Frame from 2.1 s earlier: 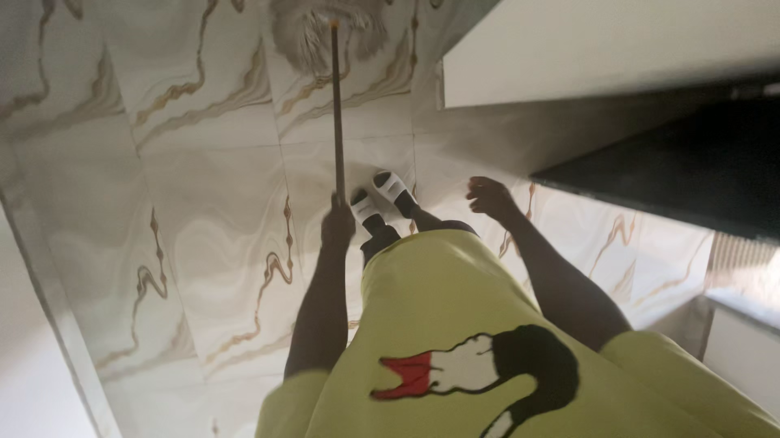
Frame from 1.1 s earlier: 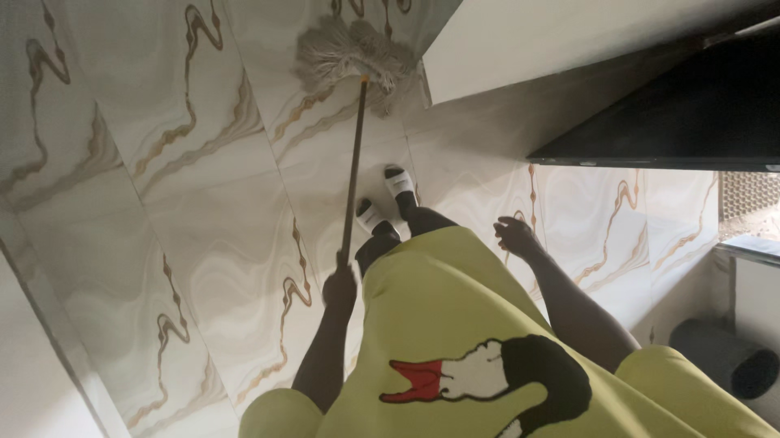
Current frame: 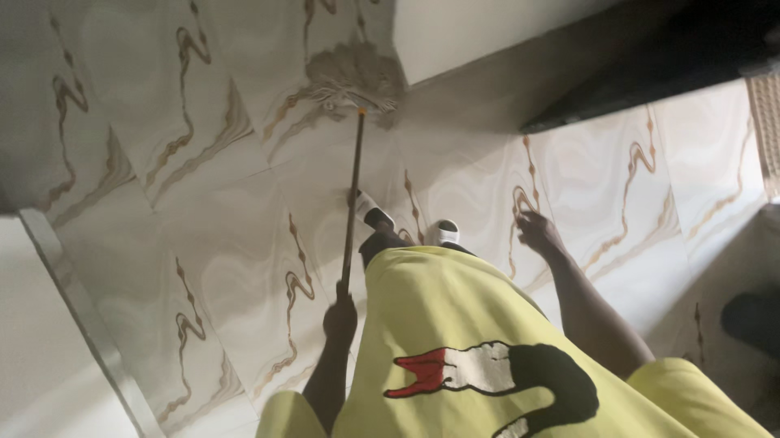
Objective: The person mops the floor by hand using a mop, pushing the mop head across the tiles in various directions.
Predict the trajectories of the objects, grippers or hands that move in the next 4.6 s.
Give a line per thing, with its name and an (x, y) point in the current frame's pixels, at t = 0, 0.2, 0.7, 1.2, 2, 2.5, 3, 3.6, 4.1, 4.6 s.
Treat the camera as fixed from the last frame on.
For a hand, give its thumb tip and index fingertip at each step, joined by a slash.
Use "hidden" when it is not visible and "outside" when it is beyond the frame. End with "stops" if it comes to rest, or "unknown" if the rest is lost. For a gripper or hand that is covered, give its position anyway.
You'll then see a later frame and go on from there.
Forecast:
string mop with long handle: (361, 111) (381, 93) (373, 121) (335, 198) (281, 142) (284, 198) (251, 154) (267, 199) (192, 118) (221, 165)
left hand: (352, 291)/(338, 275) (374, 245)/(360, 232) (380, 263)/(374, 268) (372, 345)/(379, 355) (328, 274)/(338, 289) (342, 345)/(353, 353) (341, 240)/(350, 248) (371, 292)/(380, 291) (328, 332)/(333, 322) (340, 338)/(342, 329)
right hand: (515, 220)/(516, 214) (537, 239)/(537, 231) (577, 326)/(573, 324) (534, 275)/(532, 267) (553, 355)/(554, 355) (494, 288)/(493, 277) (422, 289)/(418, 270) (367, 266)/(372, 267) (305, 175)/(314, 171) (389, 194)/(386, 189)

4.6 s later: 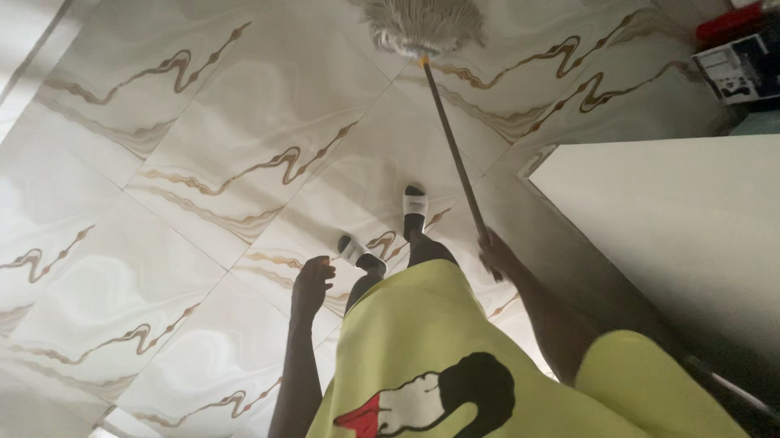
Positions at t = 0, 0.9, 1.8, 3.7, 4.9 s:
string mop with long handle: (424, 61) (338, 50) (252, 100) (249, 198) (174, 319)
left hand: (324, 264)/(328, 258) (292, 332)/(297, 325) (313, 360)/(316, 355) (374, 391)/(374, 391) (360, 416)/(364, 412)
right hand: (474, 236)/(474, 228) (368, 177)/(375, 180) (375, 182)/(382, 186) (420, 234)/(405, 215) (322, 286)/(310, 274)

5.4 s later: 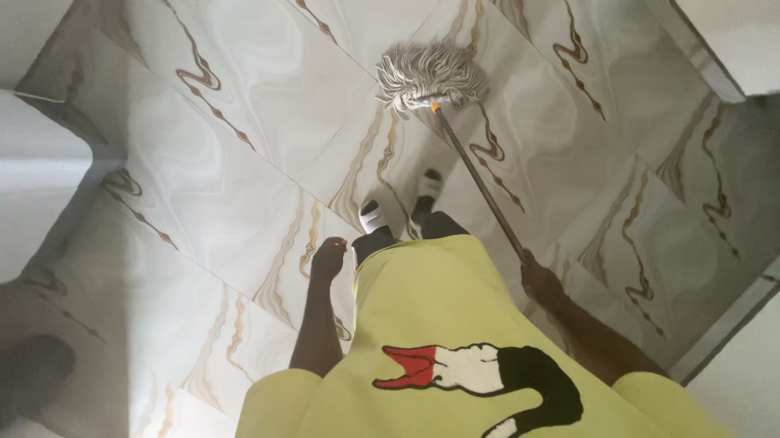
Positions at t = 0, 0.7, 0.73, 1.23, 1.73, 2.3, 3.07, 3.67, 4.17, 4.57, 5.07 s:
string mop with long handle: (436, 108) outside outside (413, 34) outside outside outside outside outside outside outside
left hand: (347, 241)/(347, 240) (347, 245)/(344, 244) (346, 243)/(344, 242) (339, 213)/(334, 218) (281, 179)/(280, 183) (237, 140)/(241, 144) (200, 17)/(201, 25) (154, 69)/(160, 81) outside (52, 88)/(67, 100) (51, 66)/(63, 76)
right hand: (521, 259)/(527, 244) (465, 74)/(469, 63) (468, 80)/(472, 67) (520, 191)/(525, 168) (467, 126)/(472, 118) (451, 142)/(459, 137) outside outside (338, 51)/(351, 38) outside (276, 9)/(288, 4)

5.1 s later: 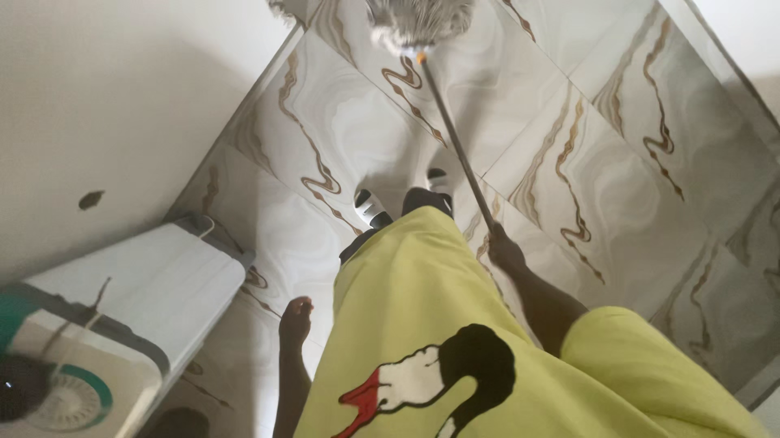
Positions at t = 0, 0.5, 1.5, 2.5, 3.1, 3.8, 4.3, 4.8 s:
string mop with long handle: (422, 58) (415, 37) outside outside outside (345, 26) (378, 127) (364, 86)
left hand: (309, 296)/(309, 294) (322, 235)/(321, 233) (328, 223)/(321, 224) (332, 229)/(325, 230) (322, 249)/(316, 249) (312, 293)/(311, 292) (312, 274)/(313, 270) (326, 311)/(327, 308)
right hand: (488, 234)/(491, 222) (493, 216)/(499, 196) (497, 153)/(503, 126) outside (430, 97)/(432, 69) (449, 165)/(452, 143) (492, 263)/(497, 248) (417, 200)/(422, 188)

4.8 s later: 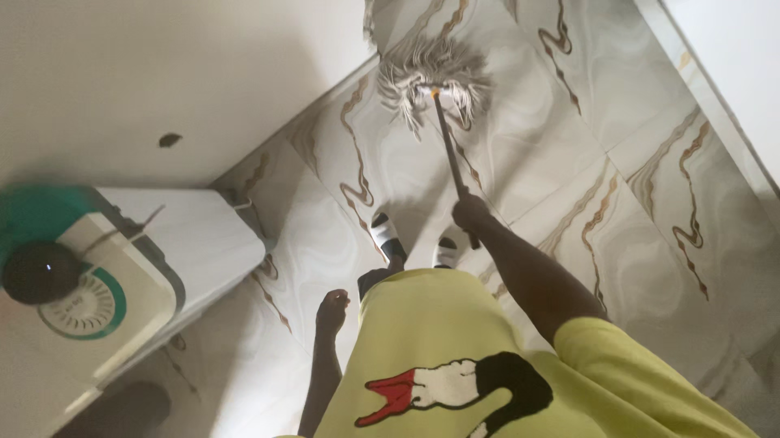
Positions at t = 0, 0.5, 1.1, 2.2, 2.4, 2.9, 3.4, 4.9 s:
string mop with long handle: (435, 92) (382, 128) (312, 168) (504, 99) (557, 115) (541, 130) (450, 130) (409, 119)
left hand: (349, 286)/(349, 286) (354, 330)/(354, 329) (379, 214)/(384, 218) (526, 216)/(521, 206) (584, 212)/(571, 205) (561, 193)/(562, 186) (565, 185)/(555, 190) (491, 178)/(477, 180)
right hand: (458, 205)/(464, 197) (431, 243)/(438, 236) (393, 238)/(391, 236) (572, 221)/(557, 220) (605, 255)/(596, 249) (568, 208)/(570, 200) (610, 183)/(600, 199) (512, 184)/(501, 186)

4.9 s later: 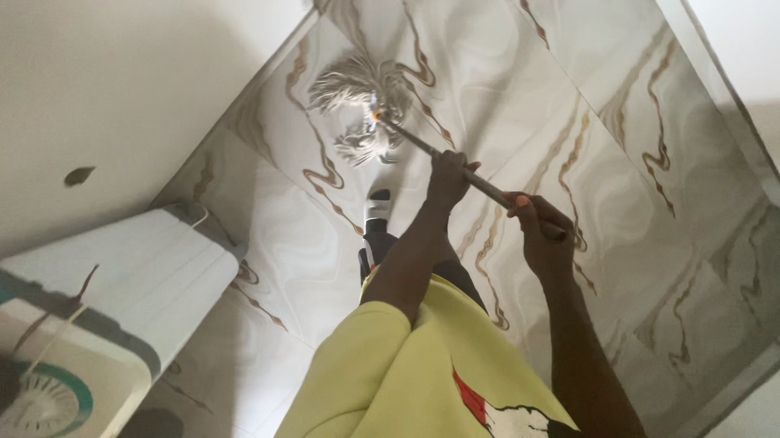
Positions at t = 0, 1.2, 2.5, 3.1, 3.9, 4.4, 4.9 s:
string mop with long handle: (379, 116) (323, 150) (605, 225) (575, 231) (413, 217) (345, 201) (437, 213)
left hand: (478, 163)/(462, 166) (429, 184)/(413, 189) (594, 280)/(578, 274) (565, 297)/(555, 285) (447, 252)/(439, 247) (393, 237)/(383, 233) (459, 258)/(453, 256)
right hand: (519, 199)/(505, 199) (480, 212)/(472, 215) (697, 340)/(668, 334) (664, 352)/(636, 348) (508, 298)/(491, 302) (450, 279)/(435, 273) (531, 315)/(509, 316)

